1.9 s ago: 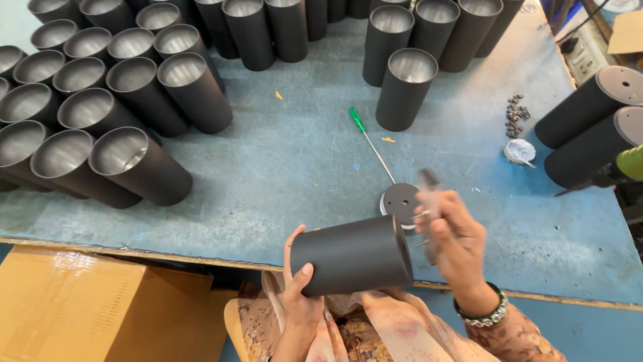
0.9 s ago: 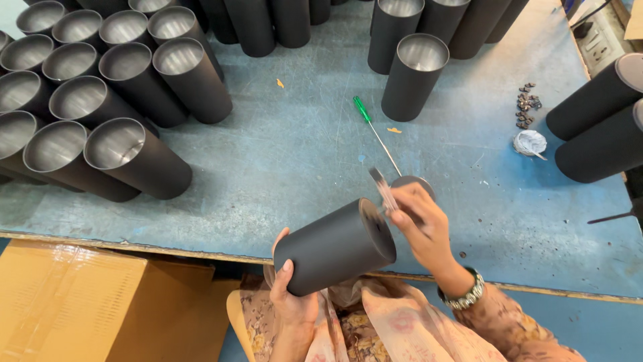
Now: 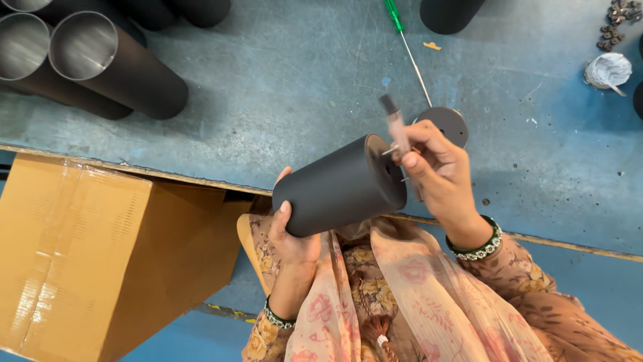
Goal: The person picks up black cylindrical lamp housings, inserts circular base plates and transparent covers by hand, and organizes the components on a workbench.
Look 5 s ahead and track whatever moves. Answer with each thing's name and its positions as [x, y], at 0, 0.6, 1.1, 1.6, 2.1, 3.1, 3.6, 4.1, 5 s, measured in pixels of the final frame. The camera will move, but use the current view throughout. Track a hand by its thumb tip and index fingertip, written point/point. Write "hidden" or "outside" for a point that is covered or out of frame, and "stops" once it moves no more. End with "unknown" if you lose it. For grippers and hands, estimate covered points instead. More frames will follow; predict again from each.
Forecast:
black cylindrical lamp housing: [338, 186] [329, 210] [327, 231] [322, 207] [319, 205] [333, 210] [320, 192] [338, 199] [396, 116]
clear plastic bar tool with two pins: [402, 149] [373, 192] [384, 269] [389, 168] [374, 239] [376, 241] [372, 146] [381, 217] [479, 113]
black circular base plate: [386, 172] [381, 194] [359, 238] hidden hidden hidden hidden [383, 202] [457, 129]
left hand: [286, 204]/[288, 169] [276, 240]/[276, 186] [280, 219]/[318, 194] [308, 245]/[260, 189] [265, 212]/[279, 172] [276, 204]/[295, 177] [282, 245]/[231, 197] [280, 193]/[298, 169] [361, 117]/[342, 85]
right hand: [403, 157]/[393, 137] [380, 210]/[372, 175] [368, 303]/[350, 282] [392, 194]/[390, 111] [379, 263]/[344, 235] [388, 281]/[354, 243] [379, 159]/[356, 147] [389, 224]/[376, 193] [479, 118]/[485, 97]

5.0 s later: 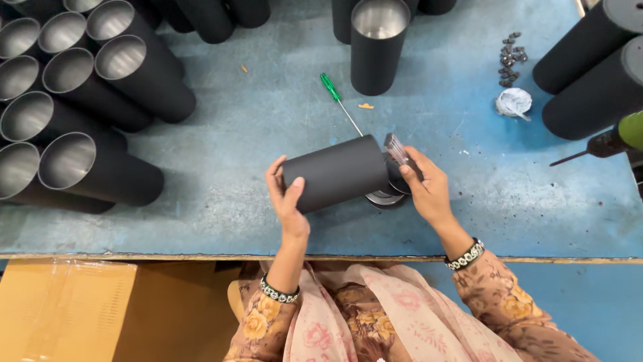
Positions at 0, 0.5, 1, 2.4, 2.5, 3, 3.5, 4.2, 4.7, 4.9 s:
black cylindrical lamp housing: [335, 173] [379, 110] [428, 57] [406, 48] stops
black cylindrical lamp housing: [101, 170] [101, 170] [101, 170] [101, 170] [101, 170] [124, 164] [166, 210] [293, 256] [299, 260] [300, 262]
clear plastic bar tool with two pins: [402, 159] [476, 136] [483, 130] [565, 173] [560, 175] [470, 144] [494, 136] [339, 219] [336, 225] [334, 229]
black circular base plate: [395, 173] [422, 176] stops
black circular base plate: hidden hidden hidden hidden hidden hidden hidden [321, 239] [334, 244] [334, 245]
left hand: [300, 180]/[283, 157] [377, 125]/[352, 76] [431, 108]/[451, 57] [378, 82]/[365, 34] [330, 76]/[310, 35] [128, 113]/[66, 112] [136, 232]/[100, 212] [231, 299]/[244, 253] [241, 299]/[246, 252] [243, 302]/[246, 253]
right hand: [401, 163]/[405, 146] [499, 119]/[482, 110] [504, 116]/[487, 106] [595, 157]/[568, 143] [587, 158]/[561, 147] [485, 123]/[461, 119] [516, 120]/[502, 109] [341, 218]/[326, 198] [335, 227]/[324, 208] [333, 237]/[324, 213]

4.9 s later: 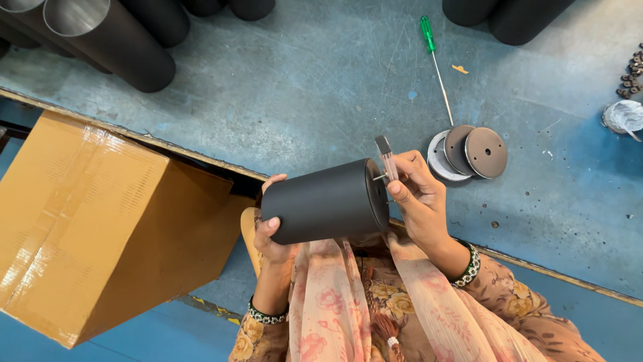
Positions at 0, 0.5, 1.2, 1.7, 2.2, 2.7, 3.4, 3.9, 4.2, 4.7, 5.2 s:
black cylindrical lamp housing: [323, 202] [330, 206] [328, 220] [353, 226] [327, 216] [316, 192] [300, 188] [290, 187] [310, 165] outside outside
clear plastic bar tool with two pins: [392, 178] [382, 186] [384, 240] [399, 195] [382, 230] [379, 159] [523, 135] [535, 122] [596, 127] [565, 132] [573, 127]
black circular base plate: [378, 195] [382, 199] hidden hidden hidden [369, 164] [508, 140] [493, 139] stops
left hand: [274, 220]/[283, 175] [279, 222]/[286, 177] [274, 223]/[299, 184] [343, 275]/[317, 222] [282, 205]/[315, 188] [278, 229]/[257, 177] [258, 213]/[254, 174] [252, 212]/[245, 175] [282, 186]/[264, 151] outside outside
right hand: [390, 186]/[385, 159] [382, 191]/[382, 167] [397, 265]/[353, 210] [410, 165]/[371, 155] [376, 259]/[351, 242] [382, 165]/[370, 132] [541, 136]/[546, 115] [531, 134]/[539, 104] [607, 132]/[611, 112] [574, 120]/[561, 108] [583, 114]/[573, 98]

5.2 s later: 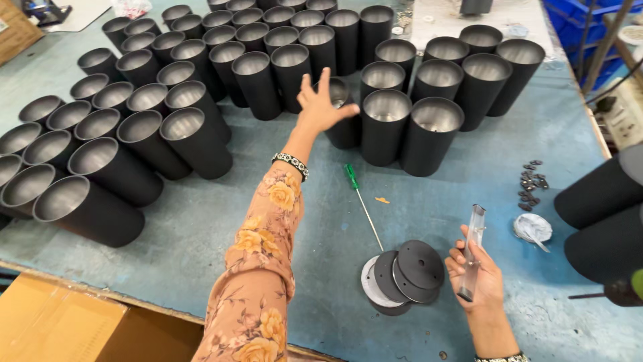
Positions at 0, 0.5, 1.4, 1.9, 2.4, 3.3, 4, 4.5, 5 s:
black cylindrical lamp housing: [197, 143] [197, 143] [197, 143] [197, 143] [196, 152] [273, 258] [282, 257] stops
clear plastic bar tool with two pins: [471, 252] [468, 254] [458, 253] [452, 259] [458, 257] outside outside outside [357, 275]
left hand: [354, 109]/[326, 70] [360, 170]/[365, 149] outside/[170, 315] [34, 189]/[50, 135] [199, 161]/[178, 155] [232, 297]/[219, 267] [276, 267]/[257, 228] [275, 264]/[260, 230] [273, 261]/[262, 231]
right hand: [473, 242]/[463, 228] [470, 244]/[460, 230] [460, 243]/[450, 231] [449, 244]/[442, 235] [456, 246]/[448, 234] outside unknown

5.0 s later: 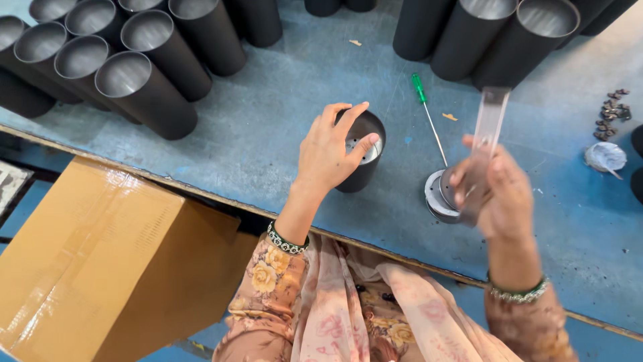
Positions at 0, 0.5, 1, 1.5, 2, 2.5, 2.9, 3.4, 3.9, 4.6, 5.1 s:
black cylindrical lamp housing: [358, 150] [360, 147] [356, 144] [356, 143] [340, 171] [332, 197] [334, 195] [293, 177] [330, 261] [337, 250] [339, 249]
clear plastic bar tool with two pins: [481, 153] [410, 216] [409, 213] [415, 208] [419, 208] [423, 206] [423, 206] [419, 208] [424, 221] [392, 242] [386, 234]
black circular base plate: hidden hidden hidden hidden hidden hidden hidden hidden [357, 269] [381, 251] [387, 251]
left hand: [375, 138]/[365, 106] [376, 139]/[365, 110] [376, 138]/[363, 112] [373, 139]/[363, 114] [360, 175]/[345, 141] [361, 240]/[325, 177] [362, 231]/[319, 170] [274, 193]/[251, 152] [264, 251]/[298, 213] [281, 248]/[304, 212] [285, 250]/[305, 212]
right hand: [489, 163]/[459, 145] [416, 212]/[400, 206] [418, 213]/[400, 207] [429, 202]/[402, 200] [432, 203]/[408, 197] [434, 201]/[410, 195] [434, 201]/[411, 194] [430, 202]/[407, 194] [431, 233]/[419, 209] [394, 254]/[392, 226] [391, 252]/[390, 225]

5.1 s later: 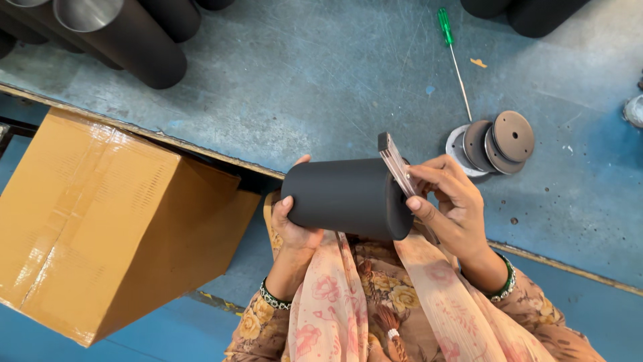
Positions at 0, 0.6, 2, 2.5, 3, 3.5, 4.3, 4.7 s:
black cylindrical lamp housing: [346, 198] [363, 204] [350, 182] [352, 186] [359, 174] [346, 163] [342, 163] [378, 68]
clear plastic bar tool with two pins: [404, 181] [437, 202] [420, 183] [418, 181] [430, 172] [449, 149] [496, 119] [522, 194]
black circular base plate: [400, 200] [427, 207] [411, 175] [416, 170] [421, 165] [433, 143] [419, 138] [419, 138]
left hand: [288, 199]/[307, 158] [307, 208]/[318, 161] [298, 206]/[290, 153] [308, 217]/[286, 159] [309, 195]/[297, 146] [298, 181]/[291, 144] [292, 179]/[290, 143] [352, 83]/[317, 32]
right hand: [409, 201]/[409, 171] [430, 225]/[419, 181] [427, 184]/[418, 179] [424, 179]/[405, 157] [420, 177]/[432, 170] [443, 153]/[450, 145] [488, 124]/[492, 113] [533, 204]/[538, 183]

